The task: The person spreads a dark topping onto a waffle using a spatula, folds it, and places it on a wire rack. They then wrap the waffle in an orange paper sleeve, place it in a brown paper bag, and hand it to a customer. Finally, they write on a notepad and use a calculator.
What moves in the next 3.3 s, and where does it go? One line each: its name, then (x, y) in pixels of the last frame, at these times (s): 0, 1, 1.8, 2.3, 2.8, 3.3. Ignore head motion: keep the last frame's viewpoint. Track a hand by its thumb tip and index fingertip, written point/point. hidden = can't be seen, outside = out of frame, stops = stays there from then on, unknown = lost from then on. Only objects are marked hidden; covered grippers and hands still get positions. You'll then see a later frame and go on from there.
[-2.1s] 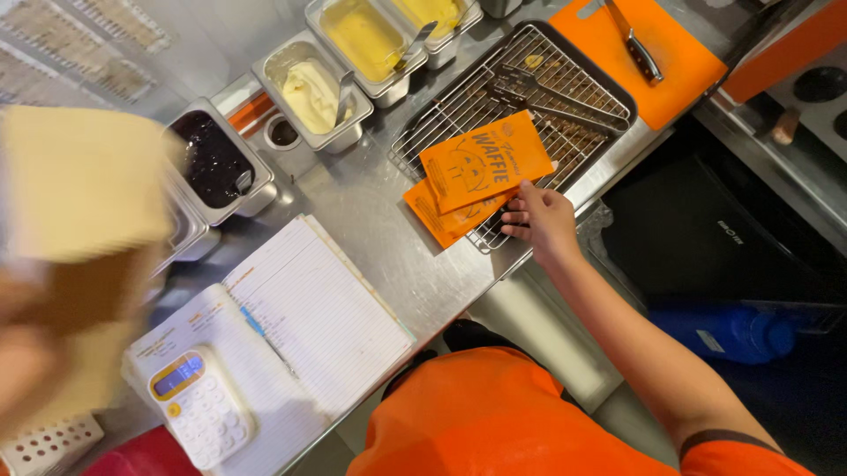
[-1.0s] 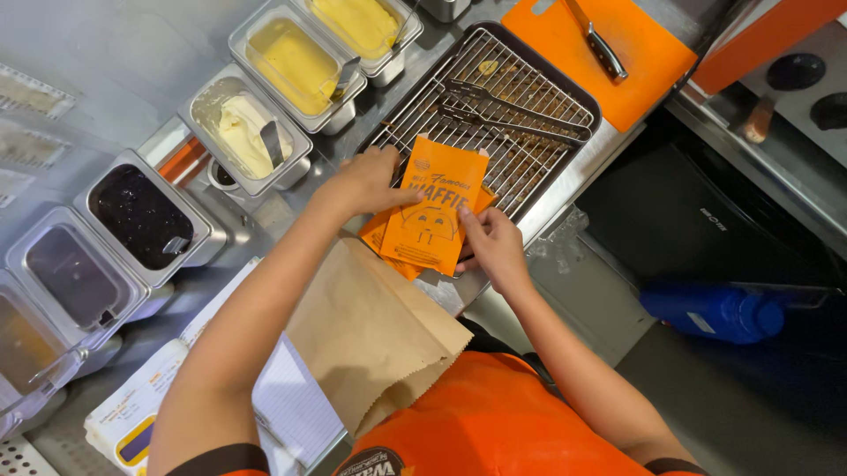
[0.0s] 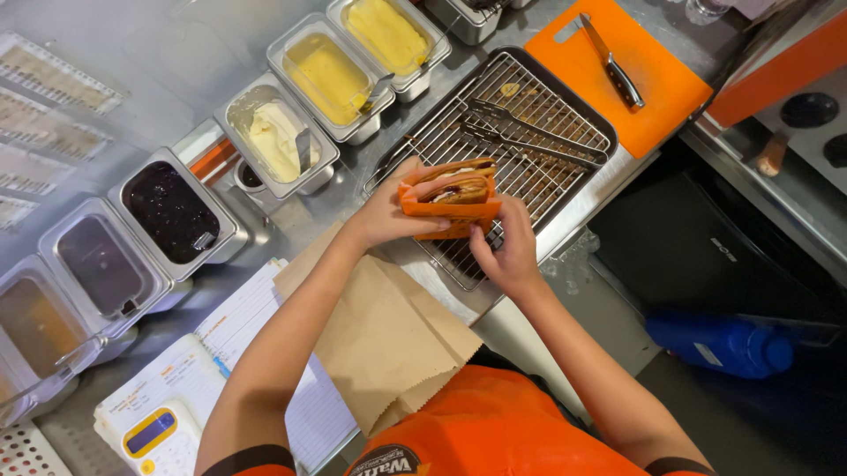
brown paper bag: (381, 331) (305, 265) (368, 325) (361, 325) (379, 328) (382, 310)
waffles in orange paper sleeves: (450, 198) (72, 427) (199, 321) (261, 334) (327, 342) (359, 337)
left hand: (446, 228)/(455, 174) outside/(5, 457) (197, 393)/(157, 342) (273, 374)/(258, 305) (327, 383)/(306, 325) (324, 414)/(296, 334)
right hand: (476, 226)/(486, 200) (402, 343)/(355, 322) (380, 275)/(368, 265) (358, 259)/(356, 252) (376, 360)/(363, 271) (390, 348)/(384, 274)

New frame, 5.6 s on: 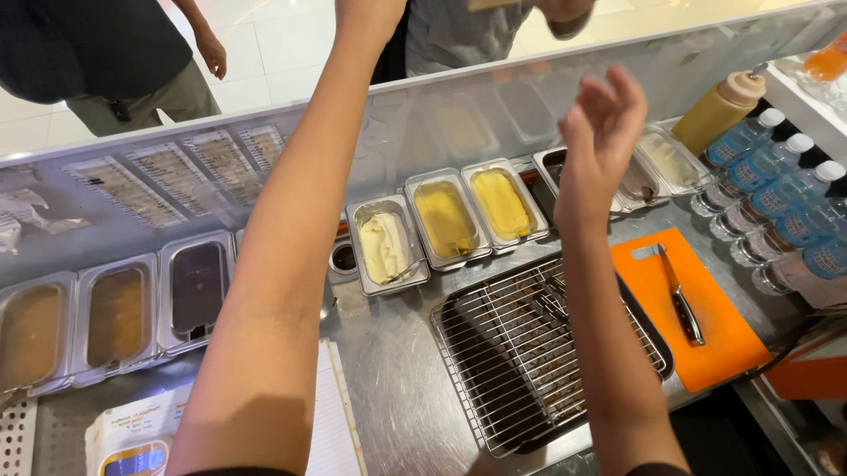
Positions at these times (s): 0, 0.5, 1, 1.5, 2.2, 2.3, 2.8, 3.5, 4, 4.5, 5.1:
clear plastic lid: hidden hidden hidden hidden (269, 268) (269, 269) (251, 270) (263, 266) stops
right hand: (572, 118)/(611, 77) (574, 275)/(565, 273) (565, 307)/(537, 308) (436, 377)/(416, 385) (388, 423)/(372, 421) (377, 434)/(362, 434) (380, 447)/(367, 445) (378, 448)/(366, 446) (353, 382)/(345, 366) (293, 312)/(281, 304) (409, 287)/(400, 294)

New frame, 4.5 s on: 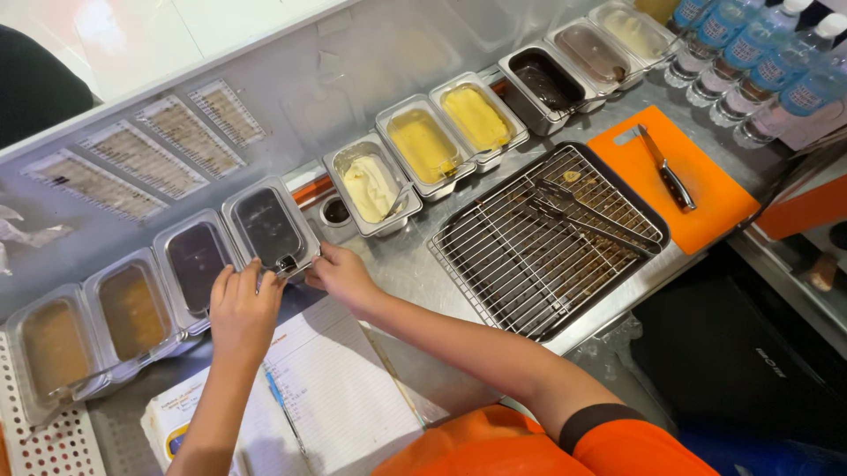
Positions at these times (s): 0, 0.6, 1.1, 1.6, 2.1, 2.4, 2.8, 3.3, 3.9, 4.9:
left hand: (283, 282)/(270, 278) (282, 132)/(274, 113) (326, 111)/(319, 107) (382, 229)/(384, 220) (377, 238)/(376, 233) (334, 323)/(322, 317) (206, 454)/(208, 461) outside outside (9, 412)/outside
right hand: (309, 255)/(296, 252) (409, 207)/(403, 216) (409, 205)/(406, 215) (419, 211)/(406, 215) (418, 230)/(403, 234) (437, 257)/(436, 258) (418, 294)/(417, 295) (375, 348)/(366, 333) (364, 346)/(355, 342) (336, 357)/(326, 356)

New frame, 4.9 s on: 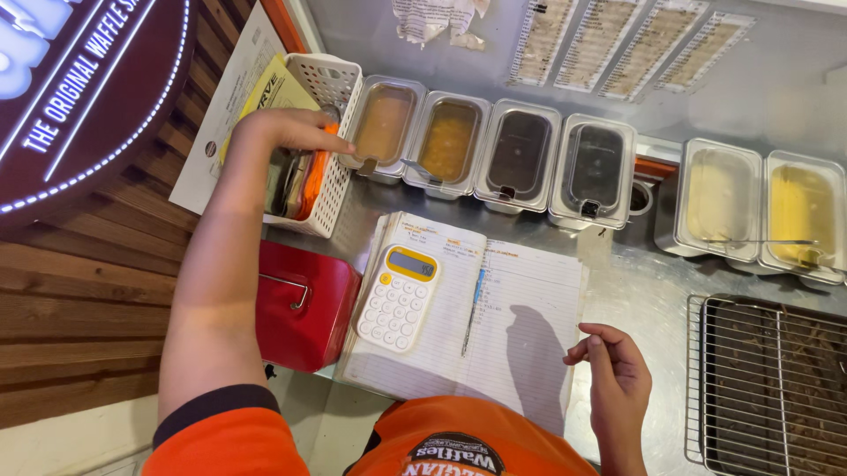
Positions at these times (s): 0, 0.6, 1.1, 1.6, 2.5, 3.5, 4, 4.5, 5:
left hand: (348, 152)/(331, 127) (321, 101)/(315, 114) (320, 141)/(311, 127) (334, 120)/(320, 117) (334, 108)/(330, 102) (548, 308)/(553, 281) (655, 385)/(677, 327) (721, 414)/(730, 387) (724, 339)/(715, 320)
right hand: (595, 340)/(583, 329) (591, 338)/(578, 327) (590, 340)/(578, 329) (588, 341)/(575, 330) (582, 341)/(567, 331) (624, 403)/(626, 376) (700, 471)/(701, 446) outside outside

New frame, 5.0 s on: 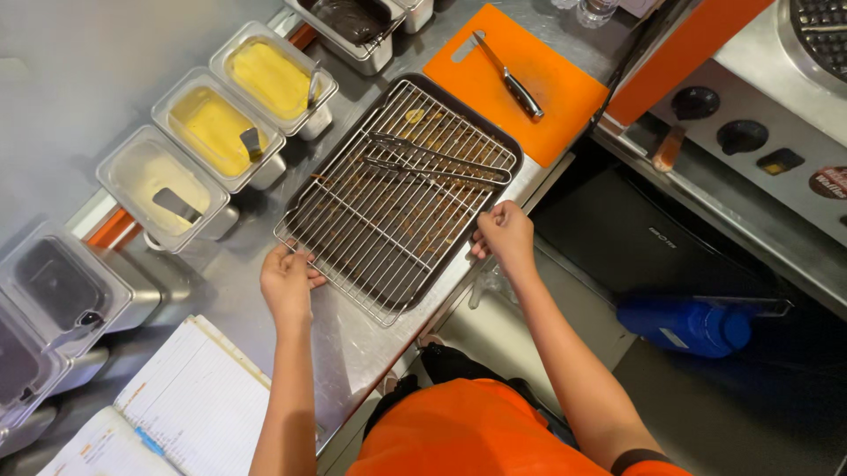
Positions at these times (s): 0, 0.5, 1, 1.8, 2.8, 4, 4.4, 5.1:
wire rack on black tray: (400, 198) (424, 209) (426, 202) (427, 211) (431, 201) (385, 219) stops
black-handled knife: (510, 77) (510, 77) (510, 77) (509, 57) (508, 114) hidden hidden hidden
left hand: (302, 252)/(295, 240) (323, 257)/(326, 251) (341, 265)/(344, 270) (349, 267)/(357, 274) (357, 265)/(348, 268) (242, 446)/(169, 472) (238, 400)/(176, 395) (236, 407)/(211, 382)
right hand: (483, 214)/(488, 219) (503, 229)/(503, 230) (505, 231)/(518, 215) (521, 82)/(526, 49) (537, 120)/(530, 109) (319, 299)/(293, 281) (295, 365)/(277, 346) (271, 398)/(254, 382)

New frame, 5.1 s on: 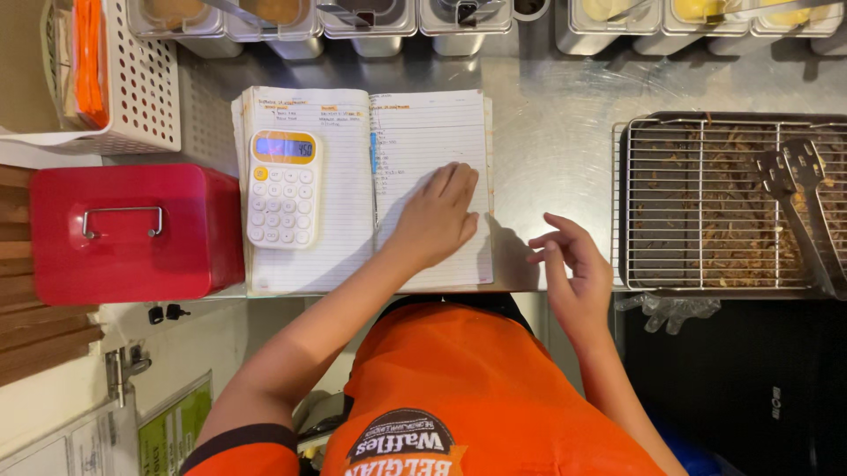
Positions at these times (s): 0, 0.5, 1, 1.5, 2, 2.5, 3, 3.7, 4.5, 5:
blue pen: (373, 172) (373, 172) (373, 172) (373, 172) (373, 172) (373, 172) (373, 172) (373, 172) (347, 197) (323, 251)
left hand: (464, 204)/(462, 164) (463, 197)/(456, 156) (458, 303)/(450, 297) (433, 290)/(438, 288) (410, 290)/(417, 286) (408, 287)/(415, 284) (442, 277)/(459, 246) (488, 320)/(505, 274) (355, 211)/(336, 176) (356, 211)/(338, 213)
right hand: (551, 244)/(548, 218) (517, 231)/(508, 212) (483, 228)/(472, 208) (455, 182)/(440, 158) (447, 220)/(431, 200) (458, 281)/(443, 257) (519, 281)/(507, 265) (529, 276)/(517, 258) (512, 260)/(510, 233) (502, 256)/(497, 229)

